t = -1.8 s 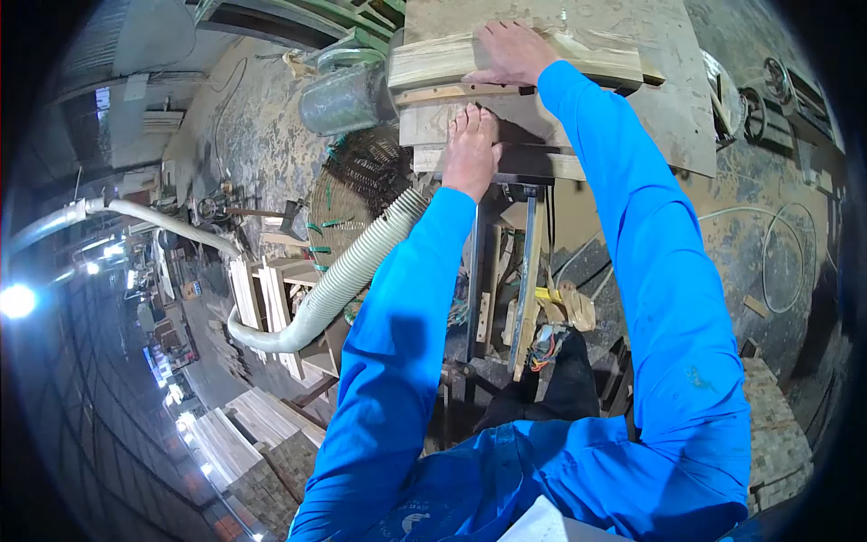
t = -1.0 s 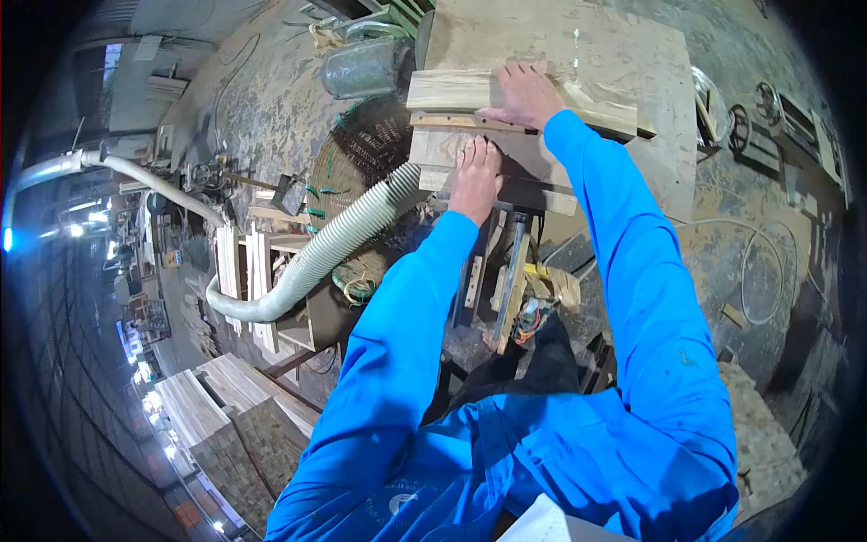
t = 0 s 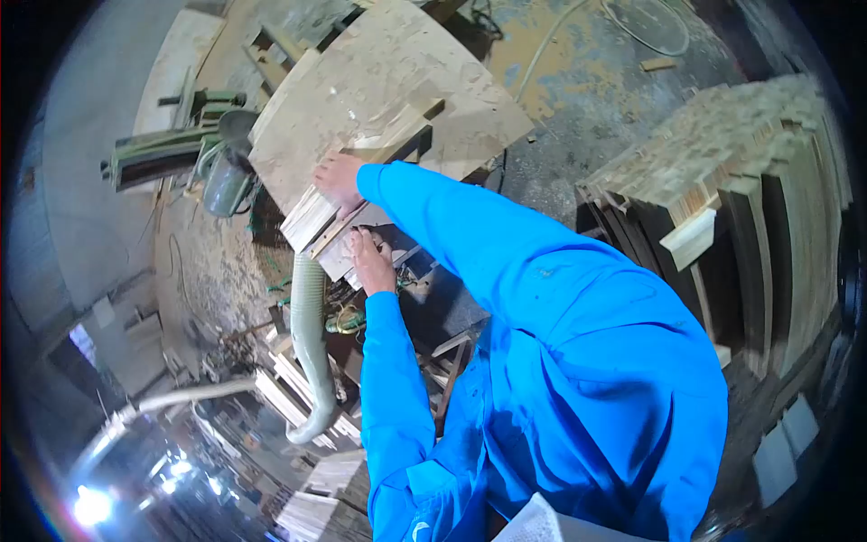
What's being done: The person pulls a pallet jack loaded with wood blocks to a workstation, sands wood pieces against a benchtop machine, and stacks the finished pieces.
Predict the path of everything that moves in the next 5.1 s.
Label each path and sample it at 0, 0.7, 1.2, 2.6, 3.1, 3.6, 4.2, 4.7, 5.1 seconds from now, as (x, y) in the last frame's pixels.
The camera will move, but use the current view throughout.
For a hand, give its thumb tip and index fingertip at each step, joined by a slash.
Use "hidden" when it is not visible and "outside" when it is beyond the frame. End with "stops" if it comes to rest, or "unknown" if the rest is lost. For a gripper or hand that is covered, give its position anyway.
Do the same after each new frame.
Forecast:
bundle of wood strips: (358, 176) (296, 257) (398, 506) (454, 510) hidden hidden hidden hidden hidden
bundle of wood strips: hidden hidden hidden hidden (758, 218) (758, 218) (756, 216) (655, 224) (343, 195)
left hand: (384, 242)/(362, 228) (335, 314)/(269, 324) (458, 500)/(429, 525) (507, 522)/(504, 504) (361, 472)/(347, 474) (613, 243)/(612, 195) (697, 64)/(685, 80) (475, 109)/(487, 101) (254, 226)/(260, 216)
right hand: (343, 218)/(323, 180) (309, 256)/(262, 273) (384, 471)/(347, 482) (437, 436)/(413, 429) (466, 376)/(453, 325) (700, 354)/(726, 337) (783, 323)/(776, 302) (741, 351)/(750, 286) (461, 207)/(446, 131)

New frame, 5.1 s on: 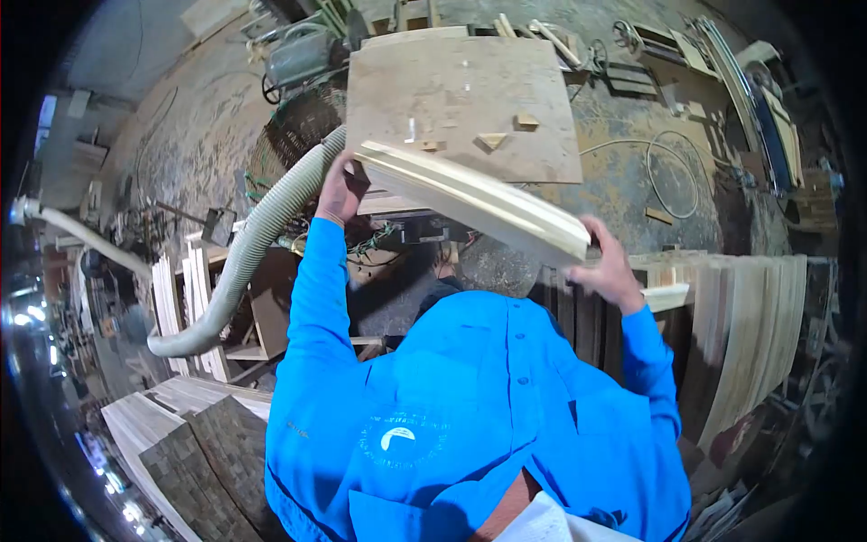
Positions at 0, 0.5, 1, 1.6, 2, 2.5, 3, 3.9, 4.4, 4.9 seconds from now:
bundle of wood strips: (471, 199) (393, 119) (415, 121) (435, 128) (428, 137) (432, 137) (425, 136) (422, 91) (423, 36) (423, 17)
left hand: (348, 151)/(357, 147) (303, 129)/(316, 128) (328, 121)/(325, 124) (346, 122)/(345, 133) (339, 131)/(336, 143) (358, 138)/(342, 136) (423, 202)/(410, 181) (413, 148)/(409, 133) (411, 78)/(408, 65) (414, 53)/(409, 39)
right hand: (568, 272)/(580, 222) (476, 124)/(468, 86) (462, 116)/(462, 91) (449, 116)/(459, 101) (430, 134)/(436, 98) (403, 145)/(406, 106) (397, 153)/(402, 115) (396, 105)/(403, 74) (397, 41)/(403, 20) (397, 19)/(403, 1)

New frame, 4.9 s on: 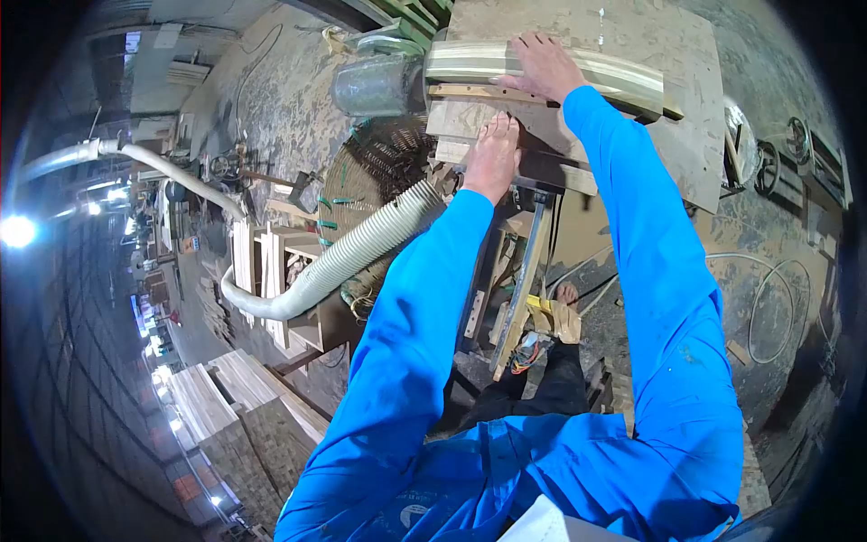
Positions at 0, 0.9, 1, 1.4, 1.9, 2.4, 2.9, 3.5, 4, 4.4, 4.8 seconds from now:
bundle of wood strips: (546, 72) (491, 232) (486, 247) (468, 282) (367, 455) (321, 515) (333, 497) stops
left hand: (517, 151)/(514, 122) (477, 301)/(471, 277) (479, 310)/(471, 287) (463, 353)/(452, 332) (384, 480)/(344, 462) (353, 526)/(341, 532) (352, 506)/(349, 508) (362, 521)/(367, 507) (314, 514)/(310, 516) (396, 515)/(378, 514) (385, 498)/(370, 490)
right hand: (499, 78)/(514, 38) (473, 235)/(478, 192) (469, 252)/(474, 209) (459, 299)/(462, 251) (394, 464)/(346, 456) (343, 492)/(318, 482) (333, 478)/(314, 467) (335, 479)/(322, 468) (378, 491)/(374, 480) (466, 510)/(477, 496) (481, 492)/(495, 480)

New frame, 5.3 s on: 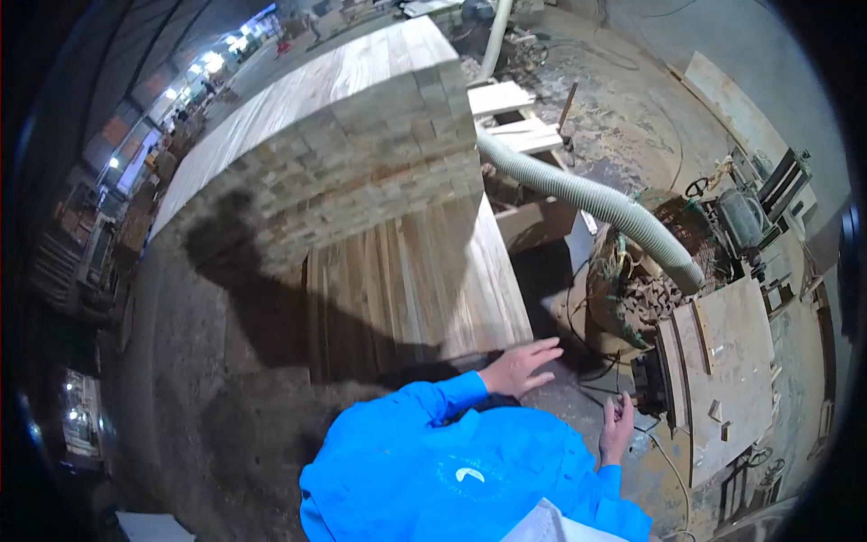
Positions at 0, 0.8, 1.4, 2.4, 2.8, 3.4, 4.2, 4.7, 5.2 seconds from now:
left hand: (548, 378)/(560, 351) (509, 395)/(509, 369) (521, 360)/(536, 321) (519, 347)/(537, 322) (517, 345)/(538, 329) (592, 457)/(618, 453) (524, 423)/(543, 411) (510, 441)/(523, 422) (448, 413)/(448, 395)
right hand: (608, 403)/(623, 392) (595, 425)/(609, 412) (568, 404)/(583, 398) (563, 459)/(577, 459) (573, 488)/(586, 483) (543, 527)/(548, 531) (536, 499)/(549, 508) (532, 482)/(548, 477) (534, 375)/(552, 359)

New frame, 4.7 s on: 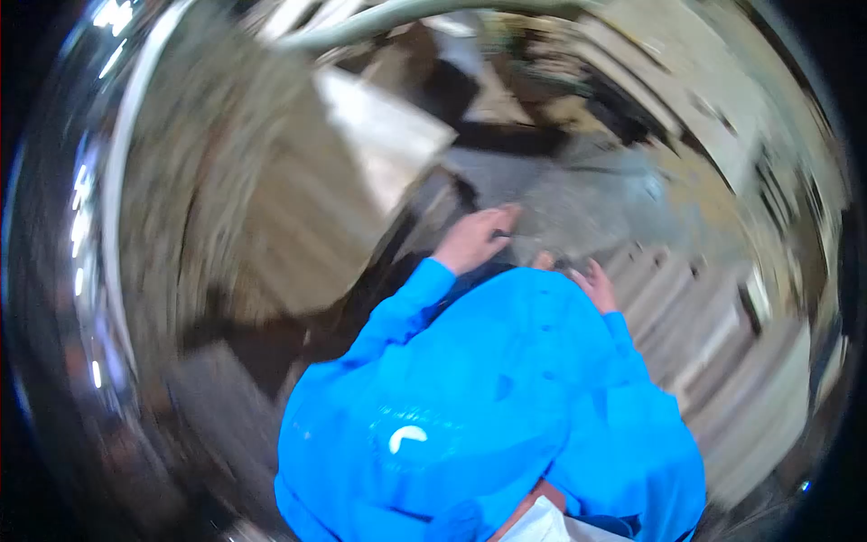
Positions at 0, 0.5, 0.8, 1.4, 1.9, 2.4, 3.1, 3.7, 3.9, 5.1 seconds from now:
pale wood strip: (378, 104) (378, 104) (386, 103) (404, 92) (369, 27) outside (126, 71) (133, 72) (134, 65) (134, 65)
pale wood strip: (370, 117) (370, 117) (370, 117) (401, 115) (373, 59) (275, 193) (348, 276) (348, 240) (315, 233) (136, 102)
left hand: (507, 243)/(505, 216) (420, 262)/(405, 245) (388, 225)/(373, 213) (398, 112)/(413, 110) (403, 24)/(401, 26) (249, 161)/(253, 158) (306, 246)/(317, 263) (309, 217)/(319, 238) (270, 213)/(277, 227) (357, 247)/(352, 248)
right hand: (572, 272)/(585, 258) (474, 162)/(486, 140) (412, 139)/(416, 132) (451, 110)/(437, 109) (486, 38)/(456, 30) outside (145, 32)/(140, 30) (150, 34)/(143, 37) (128, 45)/(124, 42) (137, 69)/(128, 76)

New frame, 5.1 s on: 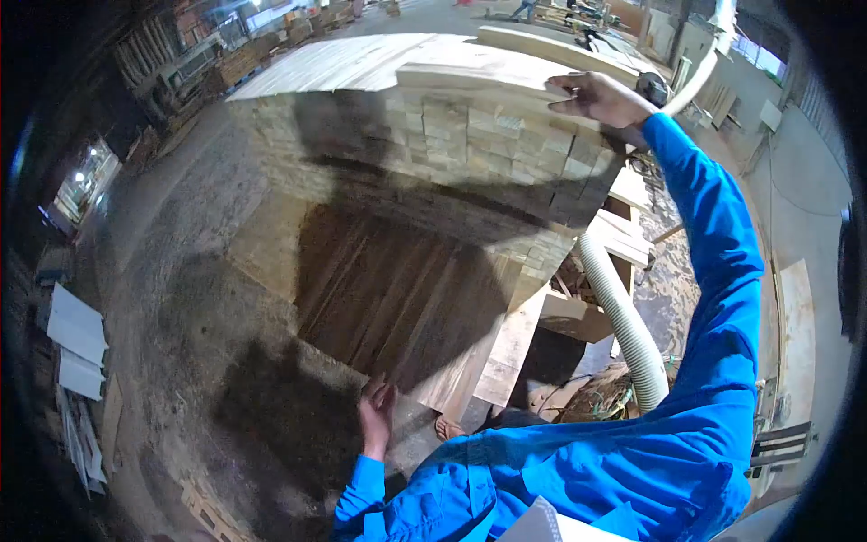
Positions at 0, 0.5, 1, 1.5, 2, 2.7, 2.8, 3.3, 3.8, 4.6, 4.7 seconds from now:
pale wood strip: hidden hidden hidden (328, 275) (325, 279) (287, 285) (285, 284) (250, 270) (181, 239) (166, 216) (165, 209)
pale wood strip: hidden hidden hidden (338, 280) (335, 284) (295, 293) (293, 293) (252, 273) (204, 223) (192, 158) (193, 149)
left hand: (381, 391)/(380, 379) (413, 385)/(398, 373) (328, 349)/(313, 332) (305, 318)/(307, 318) (302, 327)/(309, 324) (250, 329)/(260, 326) (247, 327)/(258, 324) (239, 283)/(252, 288) (181, 242)/(191, 237) (162, 211)/(170, 213) (162, 203)/(170, 207)
right hand: (557, 111)/(549, 87) (545, 112)/(543, 84) (584, 278)/(596, 252) (472, 390)/(497, 391) (459, 396)/(485, 389) (288, 300)/(287, 303) (281, 302)/(286, 303) (232, 287)/(247, 284) (193, 254)/(202, 243) (186, 178)/(195, 173) (186, 168)/(196, 163)

